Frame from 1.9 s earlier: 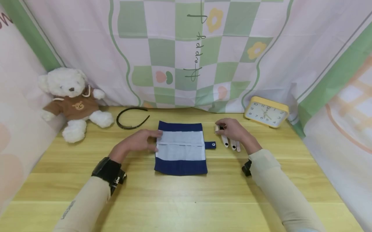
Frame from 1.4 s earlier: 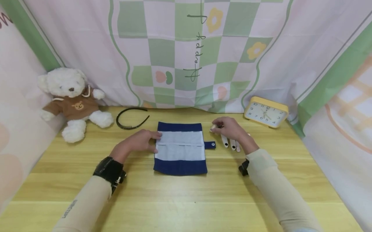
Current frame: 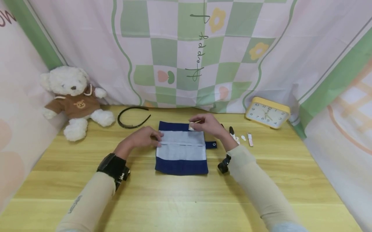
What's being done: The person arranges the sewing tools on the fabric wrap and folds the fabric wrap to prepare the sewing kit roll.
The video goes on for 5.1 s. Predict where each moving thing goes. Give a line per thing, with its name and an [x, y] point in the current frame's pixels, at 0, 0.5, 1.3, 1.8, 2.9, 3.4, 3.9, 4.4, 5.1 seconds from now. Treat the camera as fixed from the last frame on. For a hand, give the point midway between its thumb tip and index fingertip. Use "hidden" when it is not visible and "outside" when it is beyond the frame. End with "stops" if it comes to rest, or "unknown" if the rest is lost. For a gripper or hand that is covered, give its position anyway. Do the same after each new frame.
small cream sewing tool: [191, 126] [184, 125] [172, 129] [166, 135] [164, 140] [164, 140] stops
left hand: [170, 145] [169, 144] [169, 143] [168, 142] [169, 140] [169, 141] [168, 141] [169, 141] [173, 136]
right hand: [198, 123] [190, 121] [178, 126] [172, 132] [170, 136] [170, 136] [170, 137] [171, 139] [184, 129]

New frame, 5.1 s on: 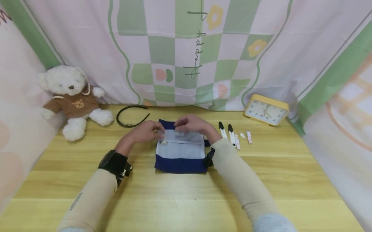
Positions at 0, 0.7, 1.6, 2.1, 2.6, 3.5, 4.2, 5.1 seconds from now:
white thread snips with black cap: [223, 132] [223, 132] [223, 132] [223, 133] [222, 132] [214, 127] [208, 122] [194, 122]
left hand: [172, 135] [176, 136] [178, 142] stops
right hand: [183, 127] [209, 121] [226, 124] [226, 125] [226, 125] [218, 118] [214, 113] [200, 112]

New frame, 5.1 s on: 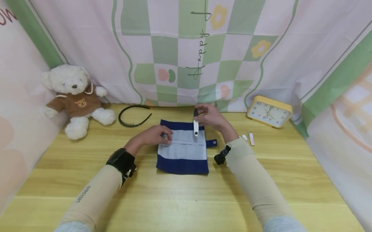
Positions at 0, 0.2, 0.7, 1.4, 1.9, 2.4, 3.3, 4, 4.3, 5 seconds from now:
white thread snips with black cap: [196, 123] [192, 124] [185, 126] [180, 128] [176, 127] [175, 133] [175, 140] [175, 142] stops
right hand: [202, 113] [199, 113] [192, 115] [187, 117] [185, 117] [183, 123] [181, 129] [182, 133] [182, 134] [185, 130]

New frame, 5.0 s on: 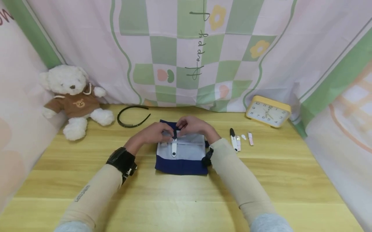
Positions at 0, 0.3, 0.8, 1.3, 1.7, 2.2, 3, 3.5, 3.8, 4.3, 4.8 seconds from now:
white thread snips with black cap: [234, 140] [234, 140] [234, 140] [234, 140] [234, 140] [234, 141] [232, 135] [229, 131] [224, 129] [216, 127] [207, 126]
left hand: [181, 139] [185, 139] [187, 138] [188, 141] [188, 143] [188, 144] stops
right hand: [184, 130] [194, 125] [211, 125] [226, 124] [234, 126] [237, 130] [237, 126] [233, 121] [229, 119] [223, 117] [215, 116]

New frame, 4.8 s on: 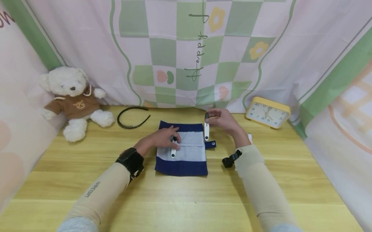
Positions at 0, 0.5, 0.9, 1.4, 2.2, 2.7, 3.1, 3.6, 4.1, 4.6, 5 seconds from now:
white thread snips with black cap: [206, 128] [199, 128] [194, 128] [188, 129] [184, 131] [183, 135] [183, 139] [182, 142] [182, 146] stops
left hand: [187, 147] [187, 147] [187, 147] [187, 146] [187, 146] [187, 146] [187, 146] [187, 146] [187, 146] [188, 142] [192, 139]
right hand: [214, 117] [207, 117] [203, 117] [198, 118] [194, 121] [192, 125] [191, 128] [190, 132] [191, 137] [194, 132] [210, 128]

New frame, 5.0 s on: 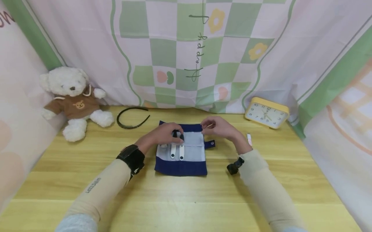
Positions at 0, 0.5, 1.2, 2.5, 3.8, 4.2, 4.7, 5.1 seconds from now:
pink and white seam ripper: [238, 144] [238, 144] [238, 144] [237, 143] [226, 134] [220, 132] [210, 130] [204, 131]
left hand: [191, 139] [194, 138] [194, 141] [194, 146] unknown
right hand: [209, 129] [224, 131] [242, 135] [243, 139] [233, 128] [228, 127] [218, 125] [212, 125]

